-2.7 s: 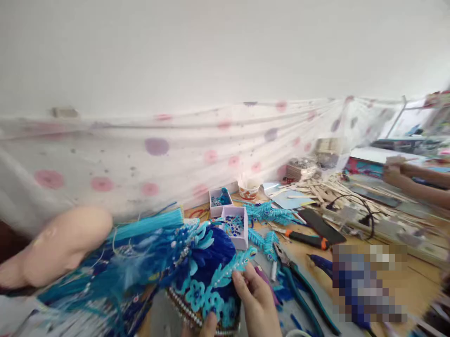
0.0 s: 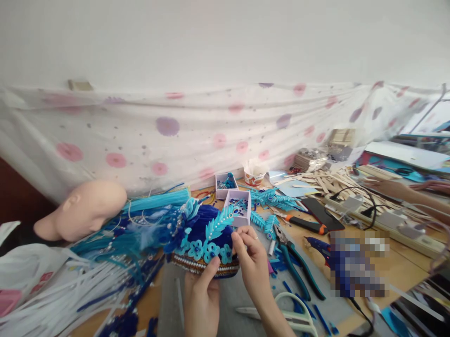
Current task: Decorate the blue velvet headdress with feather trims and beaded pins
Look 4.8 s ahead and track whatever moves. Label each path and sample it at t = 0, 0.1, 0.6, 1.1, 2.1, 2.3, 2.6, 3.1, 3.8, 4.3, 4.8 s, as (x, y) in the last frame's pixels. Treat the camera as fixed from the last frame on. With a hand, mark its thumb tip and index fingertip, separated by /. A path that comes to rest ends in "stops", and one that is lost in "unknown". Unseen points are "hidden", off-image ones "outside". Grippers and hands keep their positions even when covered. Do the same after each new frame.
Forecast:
blue velvet headdress with turquoise feather trim: (205, 239) (205, 239) (210, 240) (209, 240) (214, 238) (213, 238) (217, 236) (221, 240) (223, 236) (223, 235) (219, 230)
left hand: (214, 255)/(202, 243) (216, 256)/(203, 244) (226, 256)/(212, 240) (226, 256)/(213, 240) (222, 252)/(205, 237) (222, 253)/(208, 238) (231, 253)/(218, 238) (232, 255)/(222, 239) (232, 250)/(220, 233) (232, 248)/(222, 237) (229, 243)/(220, 232)
right hand: (234, 233)/(234, 257) (234, 238)/(231, 240) (233, 239)/(231, 247) (230, 236)/(230, 241) (240, 234)/(238, 236) (238, 233)/(237, 240) (244, 224)/(240, 219) (241, 225)/(240, 233) (247, 220)/(241, 229) (242, 221)/(240, 232) (235, 220)/(236, 230)

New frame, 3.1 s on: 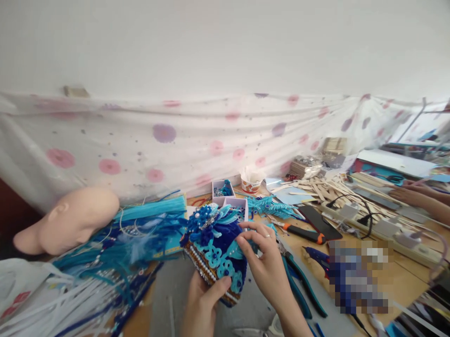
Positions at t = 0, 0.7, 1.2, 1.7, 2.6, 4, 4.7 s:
blue velvet headdress with turquoise feather trim: (217, 251) (219, 247) (220, 245) (216, 240) (214, 237) (205, 240) (206, 242)
left hand: (230, 268)/(219, 250) (229, 263)/(217, 243) (229, 260)/(219, 247) (226, 255)/(216, 242) (225, 251)/(215, 238) (210, 257)/(198, 243) (209, 254)/(198, 242)
right hand: (239, 235)/(237, 243) (245, 230)/(238, 239) (239, 231)/(237, 243) (232, 230)/(233, 240) (235, 226)/(235, 239) unknown

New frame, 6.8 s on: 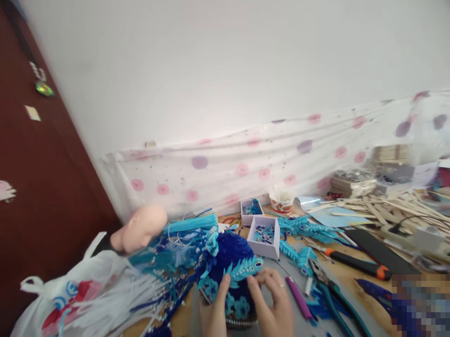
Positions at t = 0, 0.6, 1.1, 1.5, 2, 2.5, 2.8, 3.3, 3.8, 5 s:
blue velvet headdress with turquoise feather trim: (231, 274) (231, 267) (227, 262) (225, 262) (225, 259) (228, 257) (227, 259) (236, 258) (234, 255) (233, 248)
left hand: (225, 272)/(213, 268) (233, 266)/(215, 255) (229, 262)/(214, 255) (227, 260)/(212, 253) (225, 259)/(211, 251) (227, 257)/(213, 250) (224, 256)/(212, 250) (234, 253)/(221, 245) (229, 250)/(220, 249) (232, 252)/(221, 246)
right hand: (249, 276)/(250, 287) (241, 259)/(240, 263) (237, 256)/(236, 262) (233, 252)/(234, 260) (233, 253)/(232, 259) (238, 251)/(237, 257) (234, 252)/(234, 257) (273, 241)/(274, 255) (248, 253)/(247, 253) (245, 251)/(247, 257)

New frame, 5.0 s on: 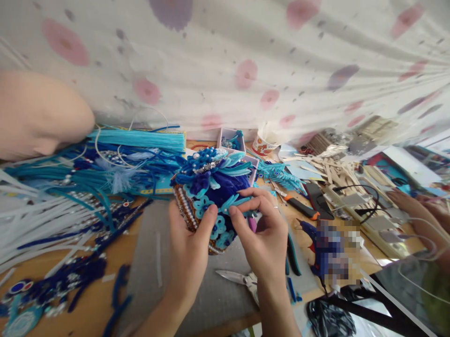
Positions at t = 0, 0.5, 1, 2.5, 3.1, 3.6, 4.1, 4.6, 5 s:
blue velvet headdress with turquoise feather trim: (214, 198) (213, 199) (211, 205) hidden (209, 212) (210, 208) (208, 206) (204, 205) (214, 211)
left hand: (213, 203)/(194, 188) (214, 202)/(196, 191) (202, 200)/(186, 189) unknown
right hand: (234, 207)/(235, 215) (240, 204)/(244, 211) (253, 203)/(250, 208) (291, 239)/(275, 249) (241, 207)/(238, 218) (244, 202)/(237, 208) (238, 201)/(237, 209) (232, 201)/(230, 207) (258, 204)/(261, 194)

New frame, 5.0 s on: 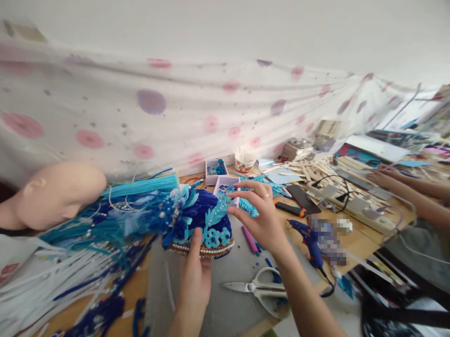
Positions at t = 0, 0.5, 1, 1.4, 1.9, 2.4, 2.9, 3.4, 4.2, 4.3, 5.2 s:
blue velvet headdress with turquoise feather trim: (200, 222) (200, 223) (197, 221) (199, 221) (201, 221) (204, 223) (205, 224) (204, 222) (198, 221) (196, 223) (179, 228)
left hand: (199, 228)/(193, 217) (203, 228)/(195, 216) (201, 226)/(196, 217) (199, 226)/(195, 217) (199, 225)/(197, 216) (203, 227)/(199, 218) (203, 228)/(198, 218) (203, 226)/(198, 215) (192, 228)/(191, 218) (190, 230)/(190, 220) (174, 212)/(172, 201)
right hand: (225, 208)/(225, 200) (219, 212)/(220, 211) (224, 210)/(223, 210) (222, 206)/(218, 210) (223, 204)/(211, 205) (218, 209)/(218, 210) (216, 207)/(221, 212) (210, 213)/(212, 215) (207, 210)/(212, 216) (204, 211)/(210, 218) (182, 216)/(184, 222)

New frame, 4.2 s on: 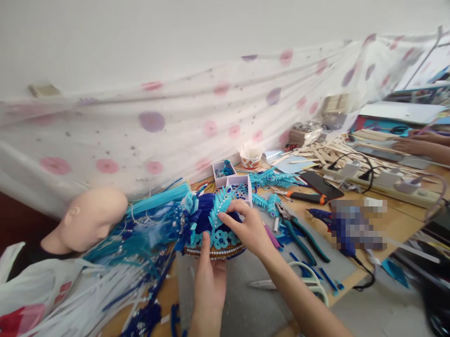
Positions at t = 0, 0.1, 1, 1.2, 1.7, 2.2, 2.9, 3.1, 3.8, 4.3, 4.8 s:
blue velvet headdress with turquoise feather trim: (212, 226) (211, 228) (195, 235) (200, 231) (203, 230) (204, 233) (209, 229) (210, 223) (212, 215) (226, 215) (200, 215)
left hand: (208, 233)/(206, 224) (206, 235)/(206, 226) (188, 221)/(185, 210) (189, 218)/(189, 208) (193, 214)/(192, 208) (196, 216)/(194, 209) (191, 216)/(194, 205) (196, 221)/(198, 212) (207, 250)/(214, 247) (214, 233)/(212, 222) (242, 231)/(241, 236)
right hand: (218, 214)/(224, 218) (216, 215)/(223, 220) (196, 223)/(198, 229) (203, 219)/(204, 224) (207, 218)/(207, 222) (208, 217)/(216, 225) (222, 205)/(220, 214) (227, 233)/(219, 215) (242, 230)/(231, 203) (256, 230)/(250, 211) (267, 238)/(263, 232)

